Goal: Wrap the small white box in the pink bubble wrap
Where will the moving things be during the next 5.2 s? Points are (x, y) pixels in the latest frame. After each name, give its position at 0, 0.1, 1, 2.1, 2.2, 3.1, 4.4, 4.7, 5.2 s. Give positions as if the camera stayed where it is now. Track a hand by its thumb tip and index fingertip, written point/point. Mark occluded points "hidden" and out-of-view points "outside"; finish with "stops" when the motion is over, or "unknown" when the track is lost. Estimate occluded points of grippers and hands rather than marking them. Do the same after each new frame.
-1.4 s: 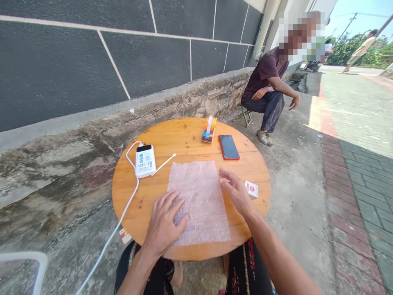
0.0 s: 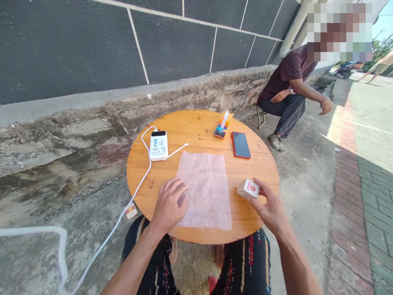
small white box with red logo: (249, 189) (234, 189) (202, 188) (202, 188) (202, 188) (202, 188) (204, 197) stops
left hand: (183, 196)/(189, 189) (183, 197)/(189, 189) (183, 197)/(189, 189) (179, 196)/(187, 188) (179, 195)/(186, 187) (188, 214)/(198, 214) (197, 204)/(201, 208) (199, 205)/(201, 210) (196, 207)/(200, 211)
right hand: (248, 195)/(252, 179) (236, 196)/(238, 179) (205, 195)/(200, 179) (215, 232)/(210, 222) (211, 232)/(204, 224) (211, 196)/(208, 179) (209, 204)/(204, 190) (210, 208)/(203, 192) (208, 205)/(203, 192)

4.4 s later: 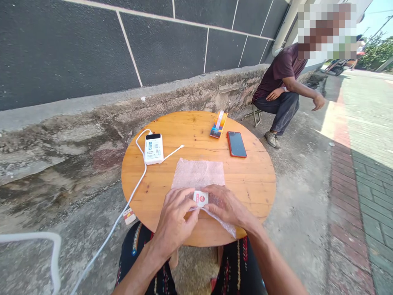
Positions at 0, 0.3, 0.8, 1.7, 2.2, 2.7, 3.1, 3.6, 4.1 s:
left hand: (194, 206)/(197, 210) (195, 208)/(198, 212) (192, 209)/(196, 214) (193, 194)/(196, 197) (194, 192)/(196, 195) (167, 211)/(166, 203) (176, 203)/(173, 210) (184, 199)/(176, 197) (185, 196)/(184, 201)
right hand: (205, 206)/(200, 192) (207, 210)/(200, 194) (204, 207)/(199, 194) (224, 200)/(225, 187) (204, 208)/(195, 203) (204, 206)/(197, 204) (204, 207)/(197, 205) (203, 210)/(202, 208) (203, 207)/(197, 205)

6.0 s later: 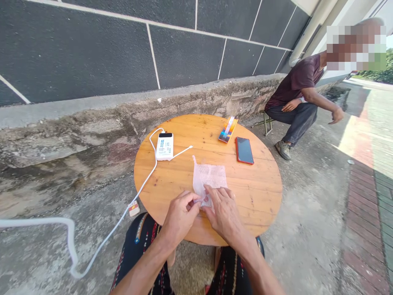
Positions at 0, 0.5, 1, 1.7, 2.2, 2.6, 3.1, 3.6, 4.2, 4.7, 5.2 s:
pink bubble wrap sheet: (208, 184) (208, 183) (209, 182) (213, 190) (211, 189) (209, 186) (206, 186) (202, 182) (199, 185) (196, 186) (202, 182)
left hand: (199, 203)/(203, 205) (199, 205)/(210, 203) (206, 202)/(210, 206) (204, 203)/(209, 207) (200, 206)/(207, 208) (206, 206)/(206, 214) (206, 208)/(207, 215) (204, 209)/(208, 214) (199, 210)/(206, 213) (190, 212)/(200, 210) (207, 201)/(204, 207)
right hand: (207, 205)/(203, 187) (209, 206)/(205, 184) (208, 205)/(204, 185) (229, 204)/(227, 201) (221, 200)/(223, 206) (220, 201)/(222, 204) (217, 197)/(216, 198) (212, 202)/(209, 192) (211, 206)/(207, 192) (208, 207)/(204, 190) (210, 210)/(209, 188)

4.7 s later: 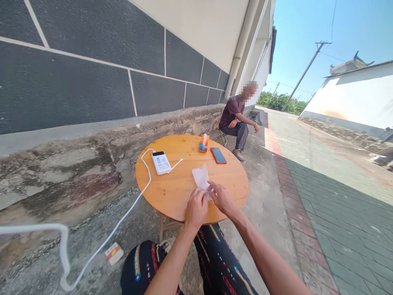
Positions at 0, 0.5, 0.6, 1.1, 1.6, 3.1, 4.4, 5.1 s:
pink bubble wrap sheet: (201, 181) (204, 178) (205, 177) (209, 182) stops
left hand: (204, 197)/(210, 193) (211, 188)/(211, 192) (212, 188)/(210, 192) (209, 191)/(210, 191) (210, 190)/(211, 187) (211, 190)/(214, 189) (211, 188)/(215, 188) (211, 182)/(209, 189)
right hand: (212, 193)/(206, 183) (214, 194)/(210, 179) (215, 195)/(212, 178) (222, 183)/(215, 178) (214, 176)/(210, 180) (217, 199)/(212, 182) (216, 196)/(210, 185) (214, 189)/(213, 187)

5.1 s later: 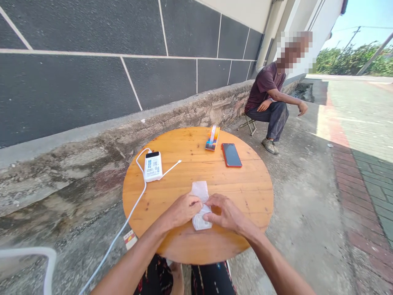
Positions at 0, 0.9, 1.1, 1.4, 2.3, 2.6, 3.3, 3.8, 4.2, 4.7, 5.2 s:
small white box with red logo: (201, 218) (201, 213) (201, 211) (202, 207) (199, 210) (197, 215) stops
pink bubble wrap sheet: (201, 206) (201, 205) (201, 204) (200, 203) (199, 208) (195, 213) (196, 214) stops
left hand: (202, 204)/(197, 215) (197, 213)/(204, 203) (198, 211)/(200, 199) (195, 210)/(194, 196) (191, 209)/(193, 203) (178, 233)/(180, 222) (186, 226)/(190, 205) (192, 220)/(198, 210) stops
right hand: (205, 216)/(205, 211) (203, 224)/(200, 204) (204, 221)/(201, 206) (201, 217)/(204, 209) (199, 207)/(199, 204) (199, 212)/(198, 210) (197, 214)/(197, 209) (203, 197)/(202, 198) (201, 197)/(199, 194) (199, 194)/(195, 186) (198, 197)/(196, 191)

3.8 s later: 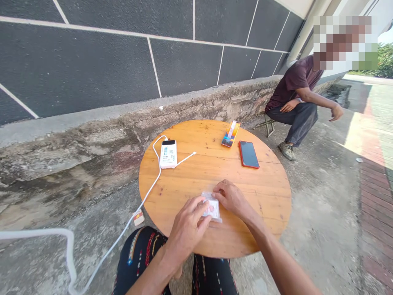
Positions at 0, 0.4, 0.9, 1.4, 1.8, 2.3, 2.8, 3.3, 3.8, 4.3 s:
left hand: (206, 214)/(212, 205) (207, 215)/(212, 207) (206, 215)/(213, 207) (207, 215)/(213, 207) (207, 214)/(214, 207) (207, 214)/(214, 207) (208, 215)/(211, 203) (209, 214)/(213, 193) (209, 214)/(216, 201) (210, 214)/(216, 202)
right hand: (217, 193)/(215, 194) (215, 192)/(213, 189) (213, 189)/(209, 180) (213, 192)/(211, 186) (212, 195)/(208, 191) (214, 198)/(212, 200) (217, 202)/(213, 204) (222, 214)/(209, 209) (242, 222)/(233, 214) (260, 197)/(255, 190)

